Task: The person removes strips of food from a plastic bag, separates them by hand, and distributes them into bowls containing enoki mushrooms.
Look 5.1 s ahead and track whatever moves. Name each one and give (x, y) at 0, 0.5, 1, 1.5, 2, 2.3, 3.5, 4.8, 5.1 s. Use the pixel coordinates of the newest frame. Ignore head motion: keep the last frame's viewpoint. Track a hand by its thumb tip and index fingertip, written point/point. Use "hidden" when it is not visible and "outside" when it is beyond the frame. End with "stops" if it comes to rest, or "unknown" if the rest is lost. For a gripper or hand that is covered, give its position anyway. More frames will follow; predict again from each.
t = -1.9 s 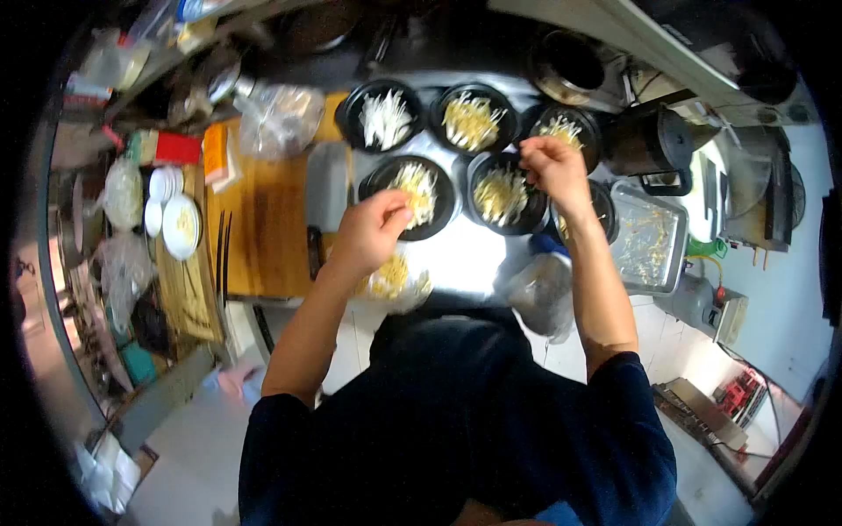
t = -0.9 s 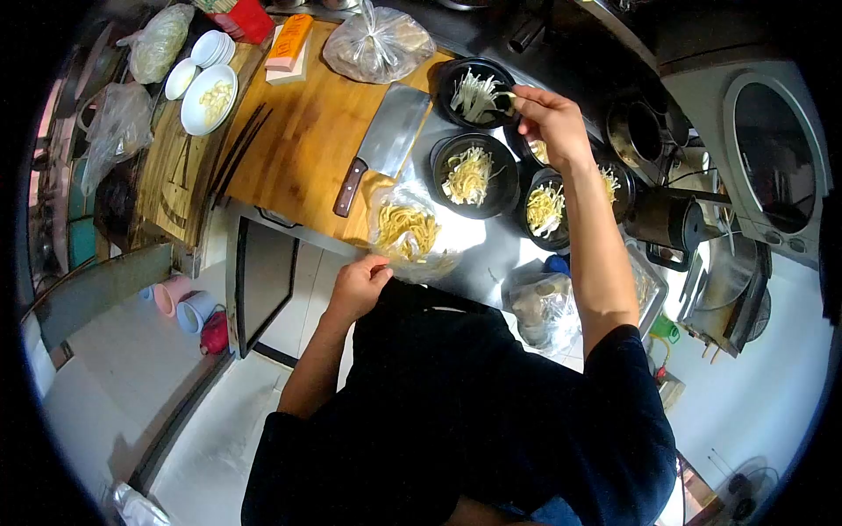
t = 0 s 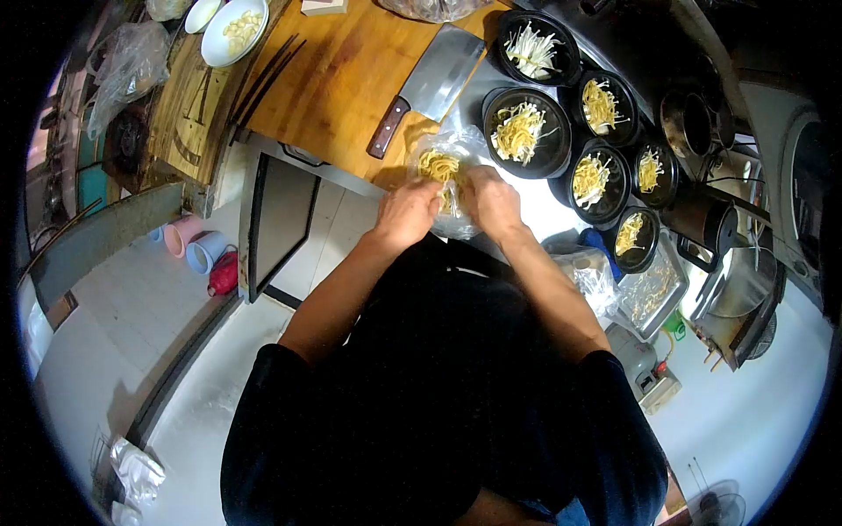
clear plastic bag of yellow strips: (447, 179) (461, 182) (461, 182) (456, 178) (447, 182) (444, 180) (461, 190) stops
pinch of yellow food strips: hidden (477, 180) (517, 144) (535, 105) (549, 71) (549, 71) hidden hidden hidden
pinch of yellow food strips: hidden hidden hidden hidden hidden (465, 184) (576, 75) (552, 71) (552, 71)
long yellow food strip: hidden hidden hidden hidden hidden hidden hidden (496, 189) (518, 188)
tangled clump of yellow strips: hidden hidden hidden hidden hidden hidden hidden (445, 173) (478, 188)
left hand: (439, 196)/(438, 187) (470, 192)/(468, 173) (459, 168)/(463, 165) (447, 218)/(444, 203) (445, 237)/(440, 227) (430, 210)/(428, 203) (446, 199)/(446, 202) (438, 173)/(440, 149) (483, 203)/(490, 189)
right hand: (473, 186)/(468, 175) (482, 184)/(483, 179) (531, 151)/(531, 149) (556, 122)/(553, 115) (473, 199)/(477, 188) (472, 187)/(476, 179) (594, 98)/(590, 92) (510, 196)/(504, 189) (543, 194)/(540, 191)

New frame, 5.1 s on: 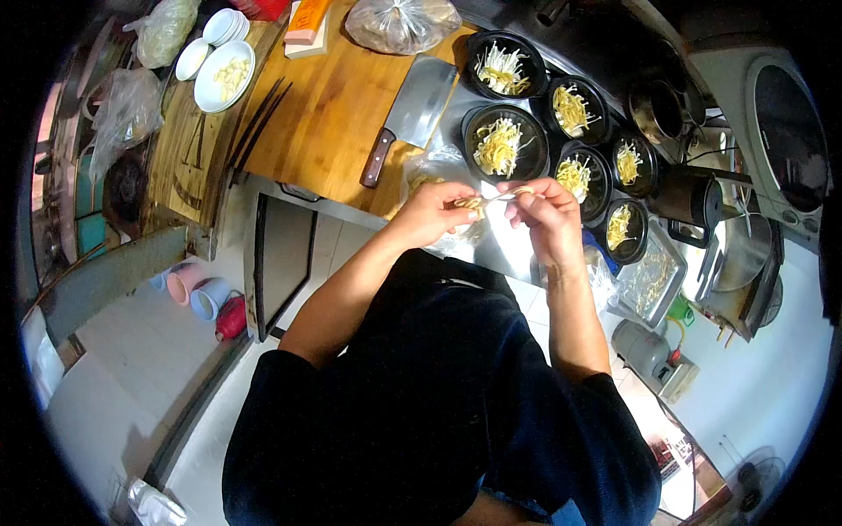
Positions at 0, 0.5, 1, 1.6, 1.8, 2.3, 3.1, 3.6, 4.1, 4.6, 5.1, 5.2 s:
long yellow food strip: (503, 196) (529, 194) (525, 212) (599, 190) (616, 148) (530, 48) hidden hidden hidden hidden hidden hidden
tangled clump of yellow strips: (467, 203) (460, 192) (466, 179) hidden hidden hidden hidden hidden hidden hidden hidden hidden
yellow food strip: hidden hidden hidden hidden hidden hidden hidden (474, 210) (485, 195) (558, 80) hidden hidden
left hand: (473, 216)/(478, 202) (438, 172)/(452, 173) (468, 187)/(471, 164) (458, 216)/(467, 206) (446, 214)/(452, 210) (432, 219)/(436, 219) (441, 218)/(443, 216) (466, 209)/(469, 206) (464, 201)/(467, 190) (474, 201)/(476, 196) (434, 213)/(437, 211) (426, 216)/(428, 212)
right hand: (525, 196)/(522, 193) (546, 191)/(541, 191) (543, 208)/(535, 204) (636, 182)/(625, 182) (652, 142)/(641, 137) (551, 52)/(546, 46) (478, 213)/(478, 202) (483, 214)/(483, 212) (509, 202)/(507, 198) (573, 103)/(572, 103) (546, 79)/(547, 72) (540, 114)/(537, 107)

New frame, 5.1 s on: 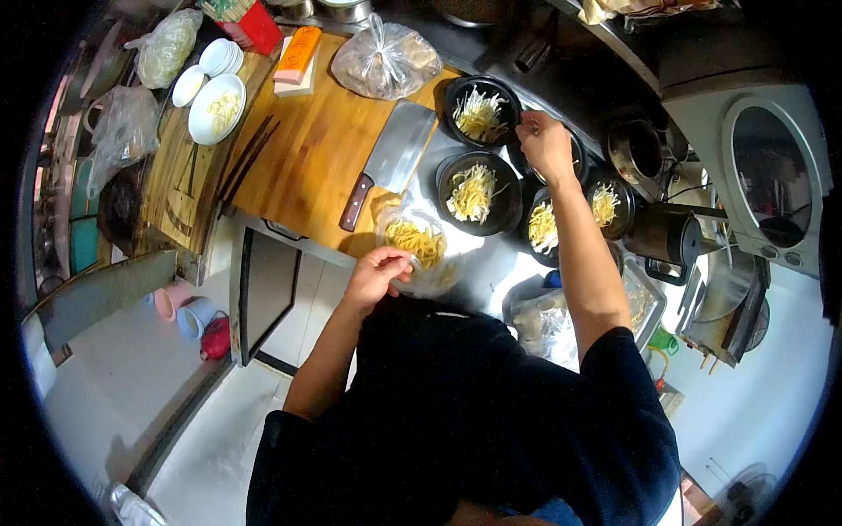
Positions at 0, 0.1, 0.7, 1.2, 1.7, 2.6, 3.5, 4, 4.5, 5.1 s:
clear plastic bag of yellow strips: (416, 246) (416, 246) (404, 247) (399, 251) (402, 251) (413, 248) (409, 247) (420, 250) stops
thin yellow food strip: hidden hidden hidden hidden hidden hidden (380, 248) (464, 166) (501, 122) hidden
left hand: (406, 260)/(409, 257) (399, 263)/(401, 258) (413, 299)/(412, 291) (368, 264)/(364, 256) (366, 271)/(361, 271) (395, 253)/(393, 251) (374, 242)/(372, 239) (446, 158)/(446, 151) (499, 115)/(500, 117) (476, 116)/(483, 116)
right hand: (520, 129)/(522, 120) (512, 165)/(509, 158) (419, 246)/(426, 244) (417, 246)/(419, 237) (426, 246)/(429, 238) (424, 288)/(423, 287) (436, 282)/(436, 277) (466, 295)/(465, 292) (493, 305)/(492, 301) (497, 303)/(494, 299)

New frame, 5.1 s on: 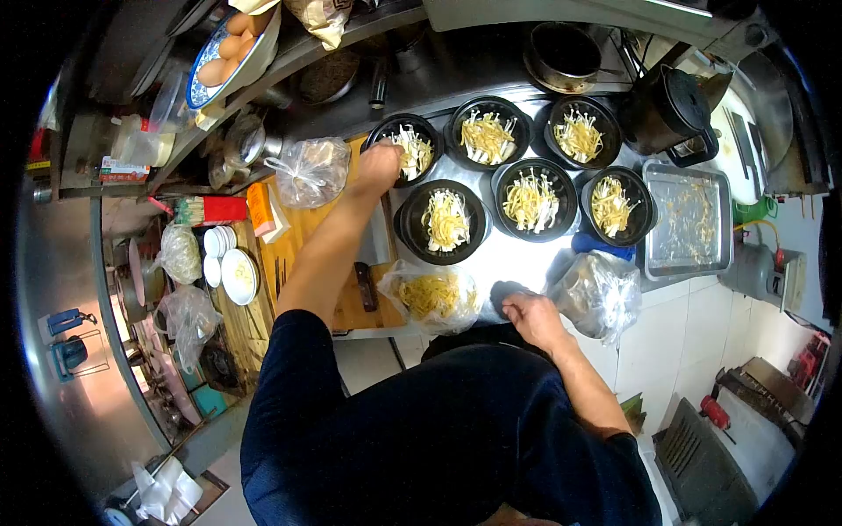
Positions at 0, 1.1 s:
left hand: (394, 162)/(402, 155) (393, 133)/(389, 125)

